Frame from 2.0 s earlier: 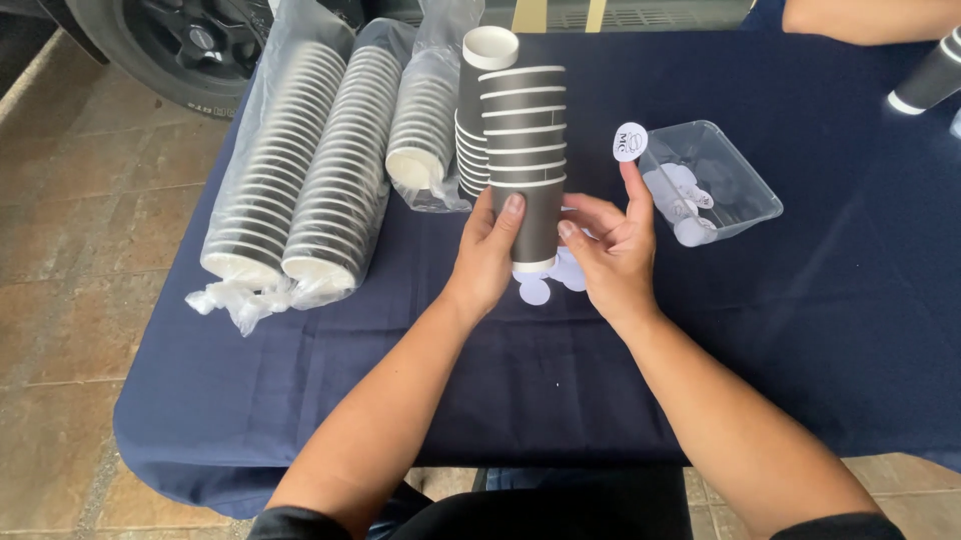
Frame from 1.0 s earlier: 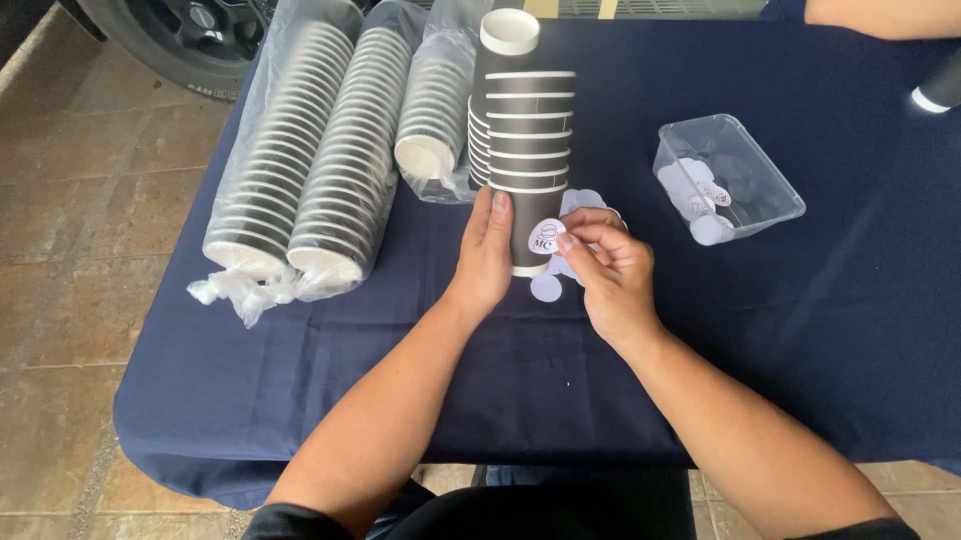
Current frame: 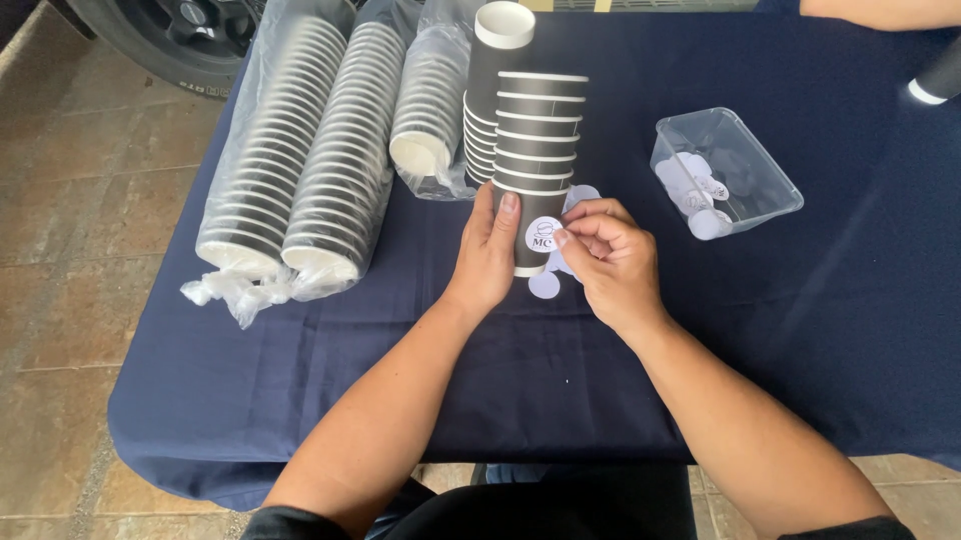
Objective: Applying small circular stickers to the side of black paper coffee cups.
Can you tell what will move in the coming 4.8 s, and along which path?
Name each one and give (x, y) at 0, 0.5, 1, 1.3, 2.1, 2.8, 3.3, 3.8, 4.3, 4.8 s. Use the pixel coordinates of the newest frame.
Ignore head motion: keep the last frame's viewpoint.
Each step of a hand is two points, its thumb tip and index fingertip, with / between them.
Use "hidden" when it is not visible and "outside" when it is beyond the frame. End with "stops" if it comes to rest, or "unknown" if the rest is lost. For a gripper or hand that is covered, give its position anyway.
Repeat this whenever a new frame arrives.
stack of black paper cups: (536, 168) (538, 170) (538, 168) (542, 165) (632, 168) (564, 283) (541, 237) (452, 169) stops
black paper cup: (532, 231) (532, 233) (532, 229) (539, 230) (568, 270) (441, 162) (531, 158) (446, 126) stops
black paper cup: hidden hidden hidden hidden (597, 215) (594, 328) (548, 294) (468, 231) (459, 231) (450, 231)
round white logo sticker: (544, 234) (544, 235) (545, 233) (542, 233) (564, 268) (434, 156) hidden hidden hidden hidden
round white logo sticker: hidden hidden hidden hidden hidden hidden hidden hidden (699, 176) (687, 152)
left hand: (511, 186)/(522, 176) (514, 189)/(526, 177) (567, 218)/(530, 189) (545, 204)/(537, 194) (594, 284)/(571, 237) (397, 150)/(418, 137) (561, 228)/(491, 142) (485, 179)/(386, 116) (451, 184)/(361, 138) (582, 228)/(587, 223)
right hand: (561, 235)/(563, 231) (556, 235)/(561, 230) (557, 229)/(565, 230) (559, 218)/(579, 204) (623, 187)/(622, 167) (579, 290)/(542, 253) (541, 260)/(536, 204) (716, 175)/(712, 160) (716, 178)/(710, 168) (693, 154)/(690, 144)

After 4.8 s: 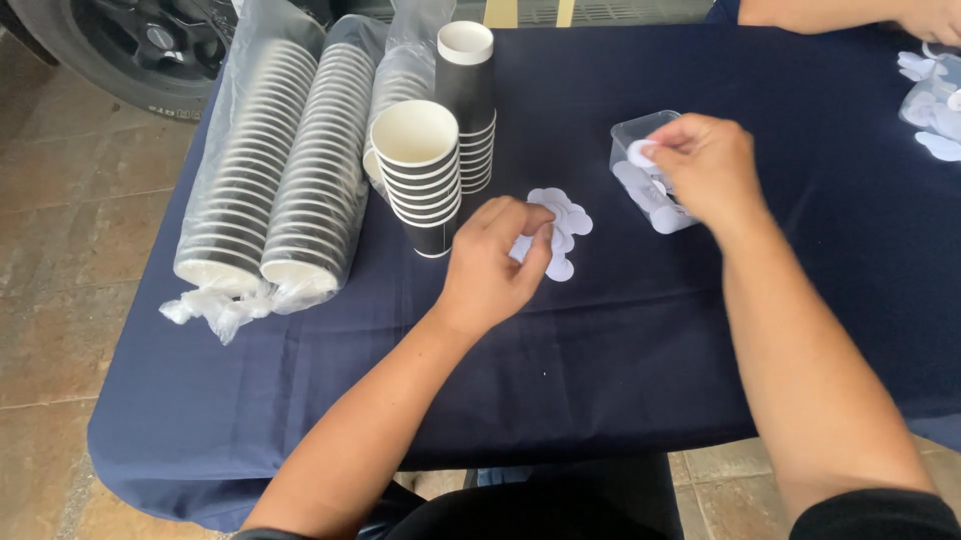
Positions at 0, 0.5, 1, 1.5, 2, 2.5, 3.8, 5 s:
round white logo sticker: (643, 153) (521, 219) stops
left hand: (547, 227)/(552, 222) (521, 220)/(522, 216) stops
right hand: (649, 155)/(645, 145) (532, 224)/(525, 214) (535, 228)/(533, 222) stops

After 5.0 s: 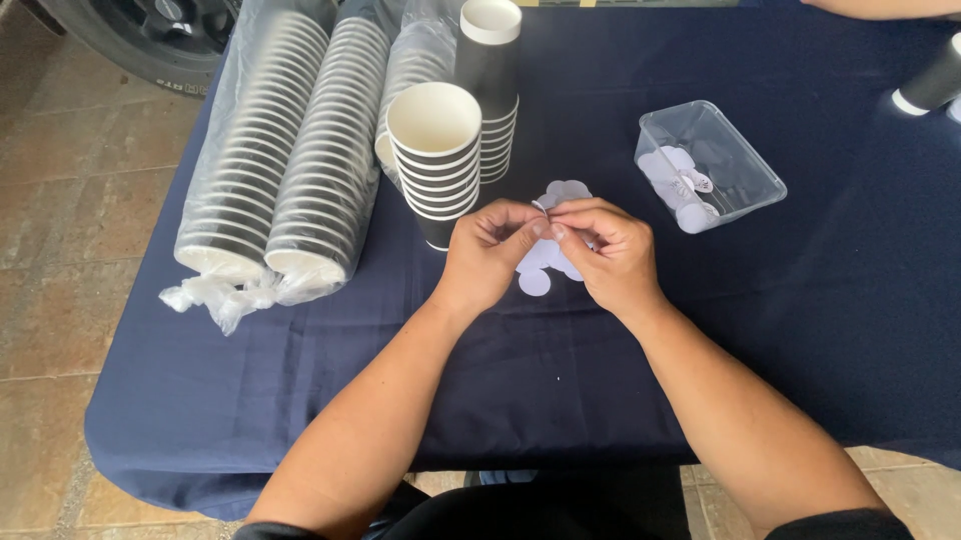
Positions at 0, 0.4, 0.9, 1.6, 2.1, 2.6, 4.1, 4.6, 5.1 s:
stack of black paper cups: (437, 165) (437, 165) (437, 165) (437, 165) (438, 163) (553, 176) (516, 158) (520, 162) (526, 166)
black paper cup: (434, 123) (434, 123) (434, 123) (434, 123) (432, 123) (576, 89) (507, 66) (517, 71) (525, 76)
black paper cup: (438, 233) (438, 233) (438, 233) (438, 233) (441, 227) (531, 248) (523, 227) stops
round white logo sticker: (542, 210) (542, 211) (580, 193) (575, 237) (566, 213) (620, 113) (534, 230) stops
left hand: (549, 222)/(550, 217) (550, 223)/(552, 219) (541, 231)/(544, 228) (546, 229)/(524, 215) (487, 218)/(378, 167) (546, 224)/(510, 147) (489, 175)/(521, 176) (494, 184)/(521, 191) (500, 187)/(528, 196)
right hand: (557, 226)/(555, 221) (555, 229)/(554, 222) (602, 196)/(593, 191) (586, 244)/(581, 238) (579, 213)/(582, 205) (555, 239)/(612, 134) (562, 232)/(556, 234) (559, 229)/(552, 234) (543, 235)/(552, 229)

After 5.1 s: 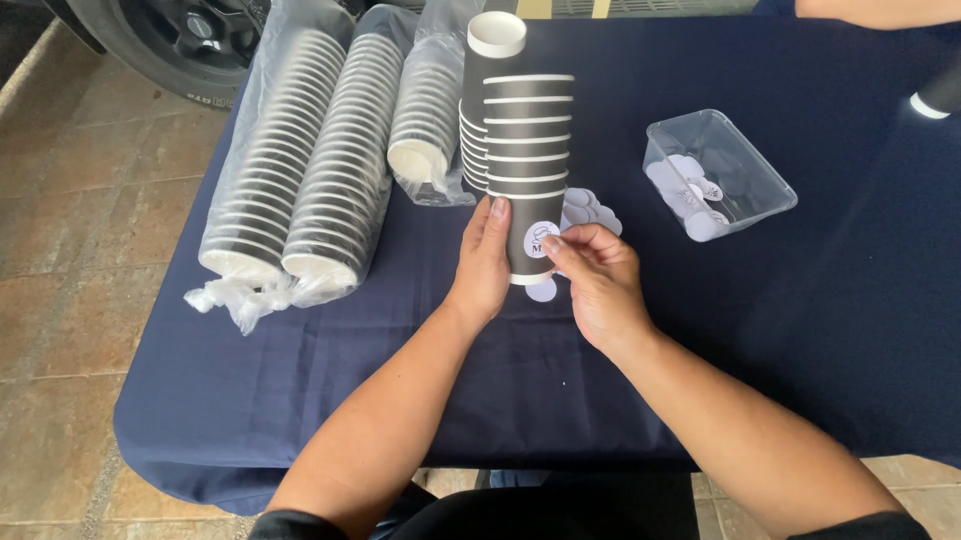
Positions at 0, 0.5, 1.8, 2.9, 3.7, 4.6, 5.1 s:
stack of black paper cups: (529, 174) (547, 177) (690, 163) (542, 236) (527, 203) (461, 169) (453, 180)
black paper cup: (529, 87) (549, 92) (724, 76) (516, 179) hidden hidden hidden
black paper cup: (530, 239) (545, 238) (549, 277) (416, 177) (497, 157) (452, 119) (449, 139)
round white logo sticker: (542, 240) (554, 241) (543, 281) (421, 179) hidden hidden hidden
round white logo sticker: hidden hidden hidden hidden hidden (688, 192) (686, 159)
left hand: (503, 194)/(531, 203) (597, 264)/(564, 218) (561, 293)/(571, 264) (408, 163)/(412, 149) (561, 238)/(494, 162) (489, 196)/(409, 112) (465, 229)/(381, 151)
right hand: (546, 241)/(555, 235) (562, 225)/(569, 208) (731, 161)/(643, 159) (520, 302)/(549, 205) (523, 274)/(579, 173) (692, 195)/(693, 181) (686, 161)/(685, 147)

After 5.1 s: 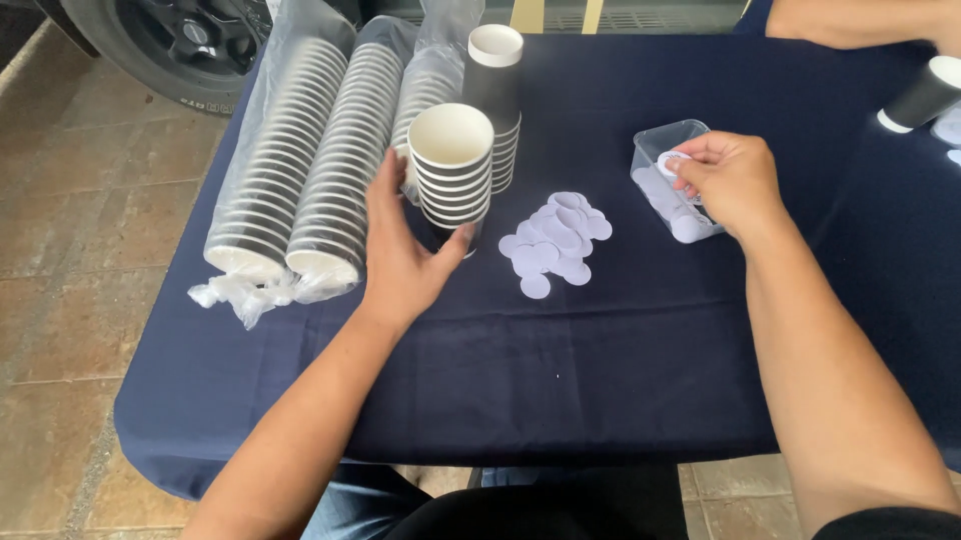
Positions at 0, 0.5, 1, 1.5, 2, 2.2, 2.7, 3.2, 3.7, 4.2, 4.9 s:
round white logo sticker: (673, 165) (560, 219) (555, 231) (557, 231) (538, 217) (544, 220) stops
left hand: (466, 227)/(388, 151) (560, 226)/(560, 218) (541, 234)/(546, 236) (564, 251)/(550, 238) (546, 228)/(548, 228) stops
right hand: (673, 166)/(672, 154) (564, 229)/(562, 211) (567, 221)/(572, 212) (569, 228)/(566, 214) (552, 234)/(550, 226) stops

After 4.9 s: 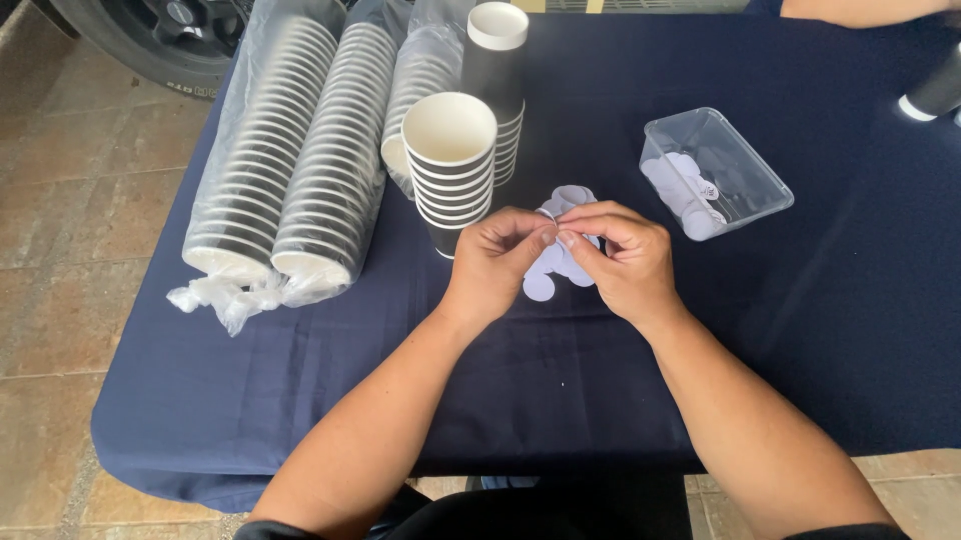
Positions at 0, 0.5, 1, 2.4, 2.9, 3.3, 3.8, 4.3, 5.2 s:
stack of black paper cups: (451, 174) (451, 174) (451, 174) (451, 174) (451, 174) (451, 174) (452, 174) (534, 172) (525, 163)
black paper cup: (449, 132) (449, 132) (449, 132) (449, 132) (449, 132) (449, 132) (448, 131) (542, 80) (518, 72)
round white logo sticker: (551, 219) (552, 221) (552, 221) (560, 236) (595, 258) (587, 292) (601, 141) (611, 122) (643, 123)
left hand: (558, 230)/(557, 224) (558, 230)/(559, 224) (559, 230)/(557, 224) (551, 244)/(554, 240) (569, 251)/(551, 231) (575, 268)/(549, 242) (475, 230)/(377, 179) (538, 223)/(530, 187) (528, 187)/(526, 182)
right hand: (562, 234)/(561, 229) (562, 234)/(561, 229) (564, 234)/(563, 231) (571, 237)/(565, 233) (584, 232)/(568, 232) (587, 282)/(583, 277) (615, 196)/(611, 159) (567, 239)/(611, 144) (563, 235)/(642, 150)

